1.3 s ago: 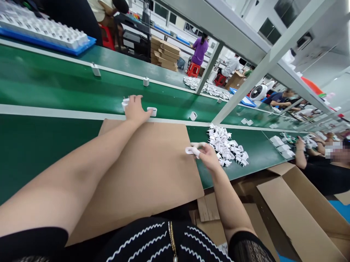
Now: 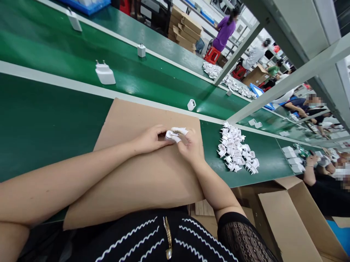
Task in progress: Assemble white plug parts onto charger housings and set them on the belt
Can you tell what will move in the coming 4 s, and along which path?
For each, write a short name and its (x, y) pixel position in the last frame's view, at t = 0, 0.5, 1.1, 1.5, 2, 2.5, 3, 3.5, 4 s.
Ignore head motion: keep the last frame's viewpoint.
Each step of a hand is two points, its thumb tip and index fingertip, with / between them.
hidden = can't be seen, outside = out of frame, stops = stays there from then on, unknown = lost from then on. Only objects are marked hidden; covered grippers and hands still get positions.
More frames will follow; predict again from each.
white charger housing: (171, 135) (164, 137) (169, 142) (153, 92) (148, 87) stops
white two-pin plug part: (173, 134) (167, 135) (171, 138) (153, 87) (149, 80) stops
white charger housing: (191, 105) (191, 105) (191, 105) (191, 105) (167, 100) (180, 139) (177, 138) (173, 138) (173, 137)
white two-pin plug part: hidden hidden hidden hidden (220, 131) (192, 133) (188, 137) (176, 135) (177, 135)
left hand: (175, 141)/(171, 138) (173, 142)/(170, 138) (176, 143)/(173, 138) (153, 94)/(145, 92) (162, 104)/(165, 96) (175, 139)/(171, 138) (179, 144)/(176, 139) (178, 143)/(172, 140) (178, 143)/(172, 140)
right hand: (176, 136)/(171, 131) (176, 137)/(168, 132) (177, 139)/(172, 128) (220, 139)/(224, 137) (219, 131)/(221, 126) (193, 136)/(195, 128) (189, 138)/(186, 132) (179, 137)/(169, 131) (182, 138)/(172, 131)

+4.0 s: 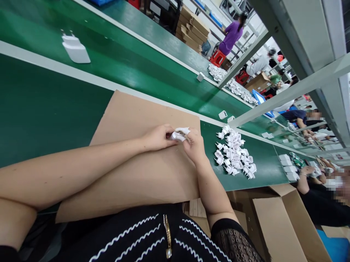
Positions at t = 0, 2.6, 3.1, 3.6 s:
white charger housing: (177, 136) (123, 74) stops
white two-pin plug part: (179, 135) (124, 68) stops
white charger housing: (223, 115) (212, 116) (195, 134) (190, 132)
left hand: (180, 142)/(174, 139) (201, 116)/(195, 112) (187, 138)/(184, 130) (187, 139)/(186, 133)
right hand: (184, 138)/(175, 129) (199, 131)/(207, 125) (201, 128)/(203, 125) (194, 131)/(199, 121)

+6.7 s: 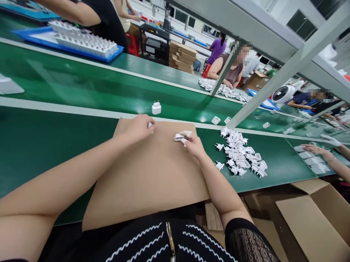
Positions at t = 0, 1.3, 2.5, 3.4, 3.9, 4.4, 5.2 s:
white charger housing: hidden (167, 141) (163, 143) (145, 107) (58, 95) stops
white two-pin plug part: (179, 138) (170, 139) (168, 140) (145, 102) (79, 94) stops
white charger housing: (216, 120) (216, 120) (216, 120) (216, 120) (170, 134) (166, 145) (157, 144)
white two-pin plug part: hidden (217, 165) (217, 165) (209, 150) (189, 134) (176, 141) (156, 141)
right hand: (180, 139)/(179, 134) (179, 143)/(175, 136) (178, 145)/(171, 136) (209, 147)/(208, 143) (188, 134)/(191, 130) (181, 142)/(185, 132) (177, 147)/(167, 144)

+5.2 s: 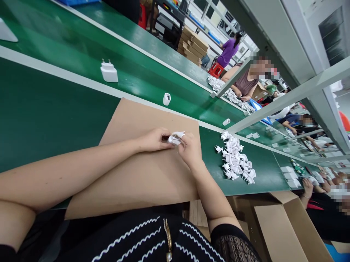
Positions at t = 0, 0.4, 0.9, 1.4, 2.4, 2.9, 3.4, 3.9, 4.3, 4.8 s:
white charger housing: (173, 140) (178, 147) (192, 109) (102, 67) stops
white two-pin plug part: (176, 138) (180, 144) (193, 105) (99, 57) stops
white charger housing: (167, 98) (167, 98) (167, 98) (173, 112) (184, 137) (181, 139) (180, 139) (193, 151) (167, 97) (164, 95)
white two-pin plug part: hidden hidden hidden (230, 157) (197, 136) (184, 137) (183, 138) (199, 152) (169, 92) (165, 89)
white charger housing: (226, 122) (226, 122) (226, 122) (226, 122) (226, 122) (226, 122) (226, 122) (226, 122) (226, 122) (180, 102)
left hand: (176, 146)/(172, 144) (177, 147)/(172, 144) (178, 109)/(175, 104) unknown
right hand: (182, 143)/(172, 138) (179, 143)/(173, 134) (219, 157)/(222, 151) (222, 158)/(220, 152) (188, 135)/(189, 133) (184, 142)/(178, 136) (185, 143)/(177, 138) (184, 144)/(179, 132) (213, 156)/(211, 149) (207, 148)/(212, 142)

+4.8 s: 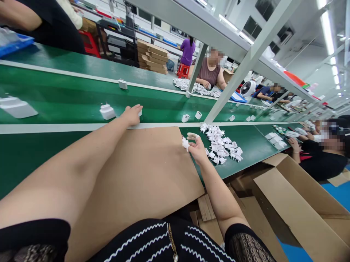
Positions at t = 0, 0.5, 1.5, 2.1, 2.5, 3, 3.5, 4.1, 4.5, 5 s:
white charger housing: (139, 112) (151, 143) hidden (129, 148) (124, 148) (129, 148) (116, 129) (77, 108) (62, 110) (62, 110)
white two-pin plug part: (186, 143) (171, 139) (146, 146) (143, 146) (139, 146) (142, 146) (116, 124) (74, 105) (57, 104) (57, 104)
white charger housing: (185, 118) (185, 118) (185, 118) (185, 118) (185, 118) (185, 118) (185, 118) (185, 118) (135, 135) (141, 145)
white two-pin plug part: hidden hidden hidden hidden hidden hidden hidden (196, 142) (169, 137) (159, 143)
left hand: (143, 117)/(142, 107) (161, 146)/(154, 142) unknown
right hand: (183, 144)/(187, 136) (170, 138)/(169, 134) (159, 149)/(150, 136) (159, 147)/(151, 143) (161, 147)/(150, 143) (161, 148)/(152, 143) (189, 148)/(190, 138) (199, 140)/(198, 139) (170, 134)/(171, 137) (164, 144)/(166, 138)

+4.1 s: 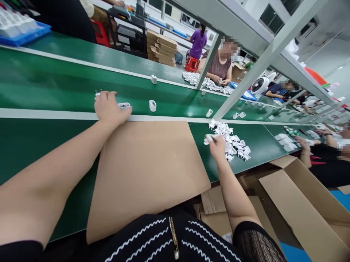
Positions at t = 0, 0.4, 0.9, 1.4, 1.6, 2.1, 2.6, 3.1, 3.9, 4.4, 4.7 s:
white charger housing: (98, 98) (89, 98) (89, 98) (89, 98) (89, 98) (89, 98) (89, 98) (89, 98) (89, 98) hidden hidden
white two-pin plug part: (98, 94) (84, 93) (84, 93) (84, 93) (84, 93) (84, 93) (84, 93) hidden hidden hidden hidden
white charger housing: (124, 106) (152, 127) (156, 136) (157, 134) (153, 137) (143, 135) (143, 135) (153, 138) (106, 94) stops
white two-pin plug part: (209, 139) (182, 131) (172, 137) (173, 130) (168, 132) (155, 136) (155, 136) (161, 137) (103, 89) stops
white charger housing: (153, 106) (153, 106) (153, 106) (153, 106) (153, 106) (153, 106) (153, 106) (153, 106) hidden hidden (152, 134)
white two-pin plug part: hidden hidden hidden hidden hidden hidden hidden hidden (218, 144) (201, 135) (180, 129)
left hand: (133, 104)/(120, 104) (154, 131)/(153, 125) (165, 143)/(163, 137) (166, 143)/(166, 138) (167, 144)/(166, 140) (167, 144)/(164, 142) (167, 144)/(163, 142) (168, 145)/(167, 141) (86, 87)/(60, 75) unknown
right hand: (208, 137)/(207, 136) (180, 129)/(181, 132) (173, 139)/(175, 133) (179, 129)/(175, 128) (172, 131)/(172, 128) (166, 139)/(164, 135) (167, 140)/(163, 136) (165, 141)/(163, 130) (219, 146)/(216, 140) (199, 137)/(199, 130) (180, 131)/(181, 129)

